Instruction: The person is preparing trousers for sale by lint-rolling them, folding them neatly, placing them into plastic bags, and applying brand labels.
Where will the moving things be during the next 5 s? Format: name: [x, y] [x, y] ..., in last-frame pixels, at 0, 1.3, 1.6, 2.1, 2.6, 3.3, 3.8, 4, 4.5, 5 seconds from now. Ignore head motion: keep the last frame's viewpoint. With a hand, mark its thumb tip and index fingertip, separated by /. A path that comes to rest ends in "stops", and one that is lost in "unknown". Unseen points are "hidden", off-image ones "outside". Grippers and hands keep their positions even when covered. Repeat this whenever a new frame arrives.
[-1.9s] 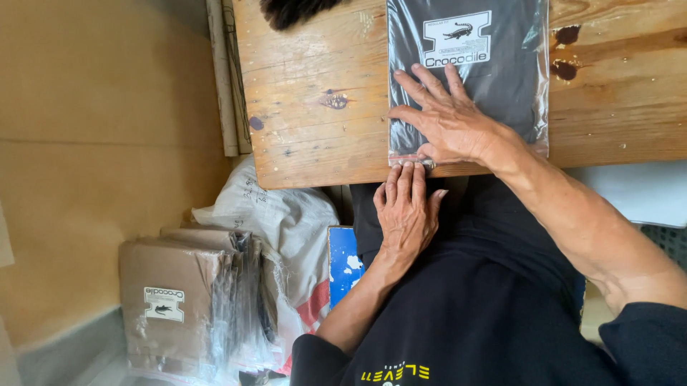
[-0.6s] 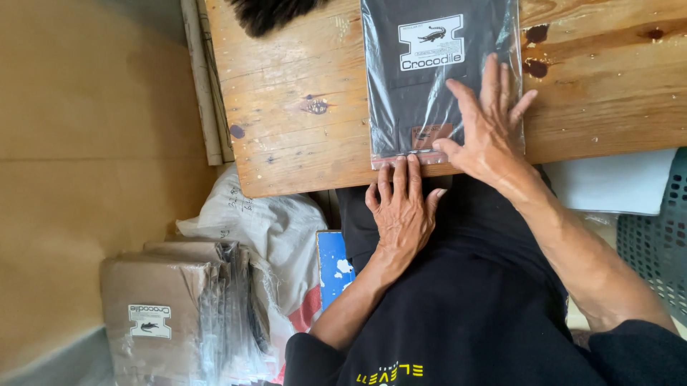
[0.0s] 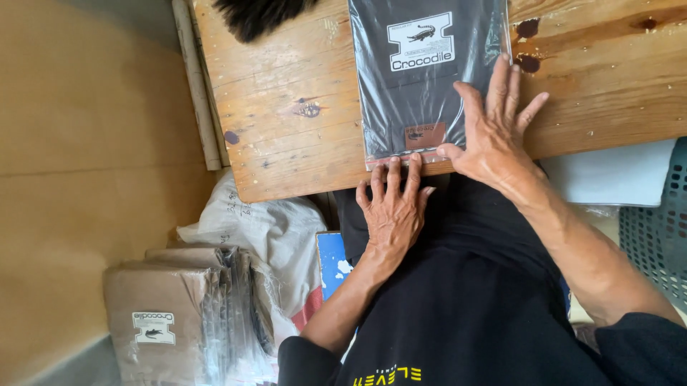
left hand: [430, 187]/[414, 156] [420, 187]/[400, 159] [402, 189]/[385, 162] [394, 188]/[381, 163] [393, 187]/[382, 163] [390, 189]/[380, 169] [388, 186]/[381, 171] [388, 184]/[381, 171] [387, 181]/[381, 172] [389, 183]/[378, 185]
right hand: [447, 155]/[461, 85] [496, 148]/[531, 89] [494, 149]/[531, 92] [501, 149]/[531, 97] [520, 148]/[535, 104] [394, 181]/[384, 167] [418, 178]/[407, 164] [455, 171]/[444, 160] [524, 161]/[511, 149] [512, 166]/[516, 150]

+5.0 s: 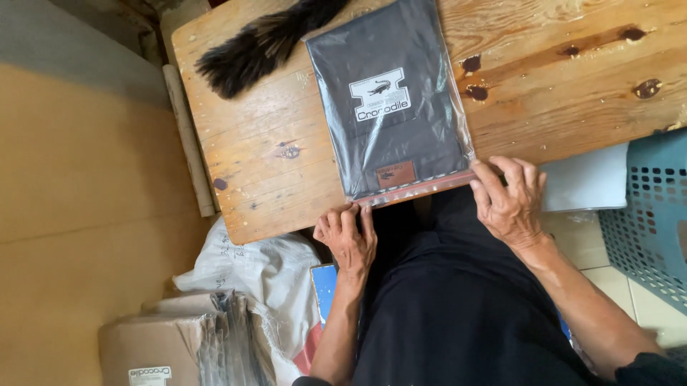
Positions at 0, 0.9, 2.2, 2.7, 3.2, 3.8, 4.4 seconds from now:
dark grey trousers in clear plastic bag: [390, 96] [394, 113] [392, 119] [390, 118] [390, 120] [393, 122] [391, 126]
left hand: [369, 205]/[359, 208] [364, 216]/[352, 222] [411, 205]/[406, 210] [409, 205]/[401, 211] [405, 207]/[397, 214] [358, 221]/[344, 225] [346, 224]/[339, 225]
right hand: [478, 177]/[478, 162] [473, 191]/[477, 192] [414, 207]/[418, 211] [463, 193]/[467, 195] [479, 189]/[476, 191] [478, 192]/[477, 195] [475, 193]/[472, 197]

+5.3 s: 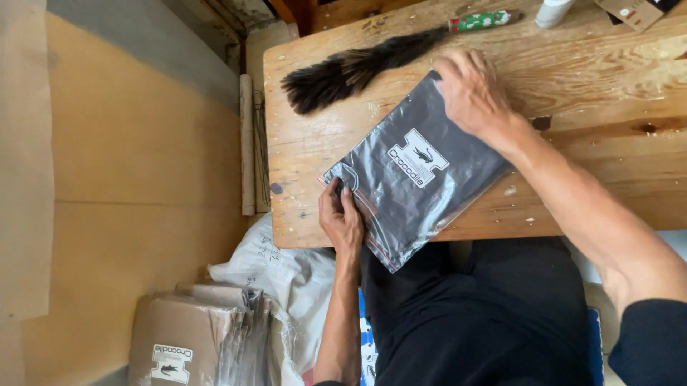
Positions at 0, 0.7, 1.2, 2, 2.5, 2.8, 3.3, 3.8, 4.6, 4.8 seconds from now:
dark grey trousers in clear plastic bag: [419, 166] [417, 160] [416, 166] [408, 163] [371, 123] [381, 135] stops
feather duster with green handle: [392, 54] [397, 209] [443, 198] [550, 89] [550, 89] [539, 103] [382, 199] [409, 195] [412, 141] [433, 159]
left hand: [343, 191]/[335, 179] [295, 202]/[302, 184] [340, 197]/[304, 180] [339, 188]/[326, 192] [350, 204]/[346, 201] [333, 216]/[318, 197] [340, 212]/[315, 201] [340, 209]/[316, 195] [341, 207]/[309, 194] [341, 207]/[309, 195]
right hand: [443, 81]/[437, 65] [466, 223]/[424, 202] [504, 217]/[473, 193] [460, 111]/[468, 107] [520, 66]/[510, 43] [558, 135]/[548, 99] [419, 189]/[387, 176] [448, 195]/[419, 179] [446, 161]/[420, 139] [474, 168]/[445, 150]

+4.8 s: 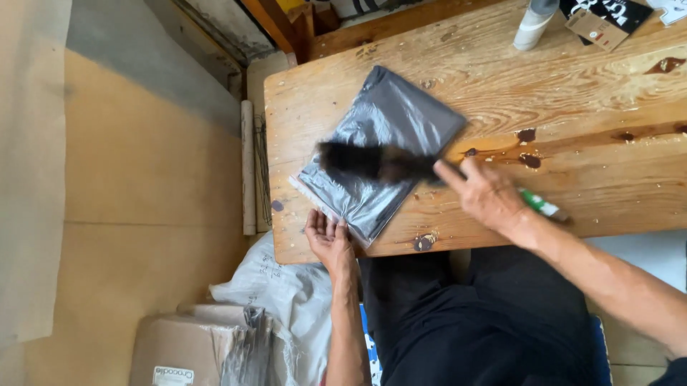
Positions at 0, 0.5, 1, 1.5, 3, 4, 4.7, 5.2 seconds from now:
dark grey trousers in clear plastic bag: [380, 152] [373, 151] [349, 114] [376, 172] outside outside stops
feather duster with green handle: [427, 172] [501, 110] [501, 110] [501, 110] hidden [525, 126] [464, 118] [464, 118]
left hand: [341, 223]/[310, 212] [333, 204]/[309, 199] [305, 205]/[297, 207] [338, 212]/[329, 210] outside [452, 212]/[426, 174] [463, 205]/[433, 163] [677, 329]/outside
right hand: [468, 179]/[438, 163] [446, 111]/[446, 93] [416, 95]/[418, 84] [450, 156]/[457, 130] [335, 327]/[324, 310] [598, 141]/[598, 121] outside outside

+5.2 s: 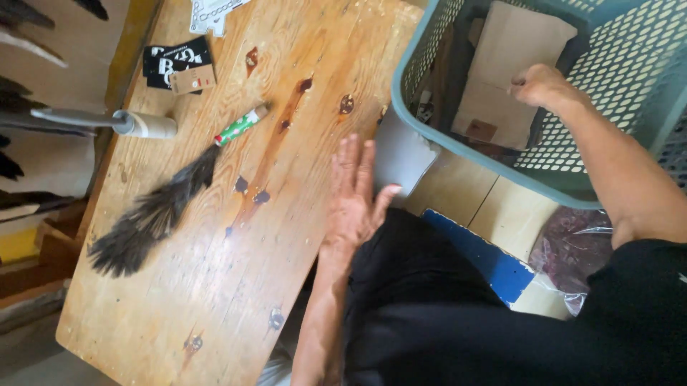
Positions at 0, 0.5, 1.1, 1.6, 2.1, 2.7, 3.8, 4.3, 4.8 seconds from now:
feather duster with green handle: [182, 188] [182, 188] [182, 188] [182, 188] [182, 188] [182, 188] [182, 188] [182, 188] [138, 228]
beige trousers: [511, 75] [511, 75] [502, 84] [546, 105] [307, 185] [237, 251] [214, 284] [220, 280] [214, 279]
left hand: [400, 189]/[369, 145] [513, 137]/[491, 123] [511, 130]/[498, 116] [481, 147]/[455, 96] [252, 256]/[259, 224] [205, 317]/[195, 313] [200, 346]/[193, 342] [200, 356]/[195, 338] [201, 338]/[185, 342]
right hand: [508, 88]/[514, 82] [509, 43]/[522, 17] [522, 58]/[522, 40] [555, 102]/[551, 60] [283, 167]/[263, 133] [232, 200]/[220, 167] [288, 284]/[276, 266] [262, 276]/[244, 255] [183, 182]/[169, 184]

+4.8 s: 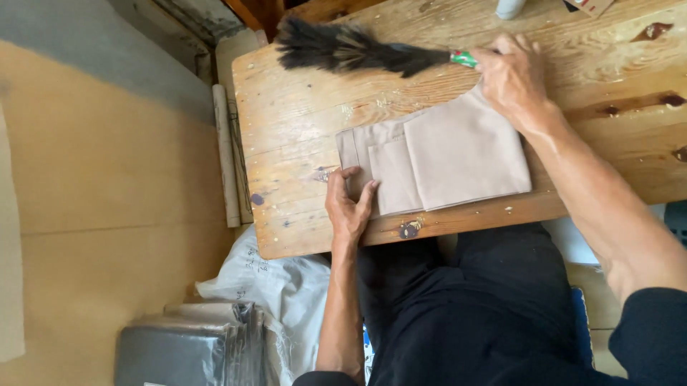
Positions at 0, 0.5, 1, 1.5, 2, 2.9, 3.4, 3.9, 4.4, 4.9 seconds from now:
feather duster with green handle: [399, 57] [348, 66] stops
beige trousers: [438, 155] [428, 150] [465, 142] [462, 149] [479, 148] [510, 133] [529, 124] stops
lint roller with grey handle: [509, 7] [509, 7] hidden hidden hidden hidden hidden hidden [592, 27] [533, 113]
left hand: [374, 181]/[357, 171] [369, 178]/[353, 167] [346, 183]/[333, 171] [371, 178]/[340, 167] [482, 183]/[462, 146] [431, 177]/[409, 136] [438, 178]/[415, 137] [478, 179]/[457, 137] [517, 163]/[492, 121] [442, 147]/[427, 127]
right hand: [483, 63]/[471, 53] [406, 112]/[421, 98] [587, 126]/[598, 103] [459, 166]/[470, 152] [458, 189]/[463, 167] unknown

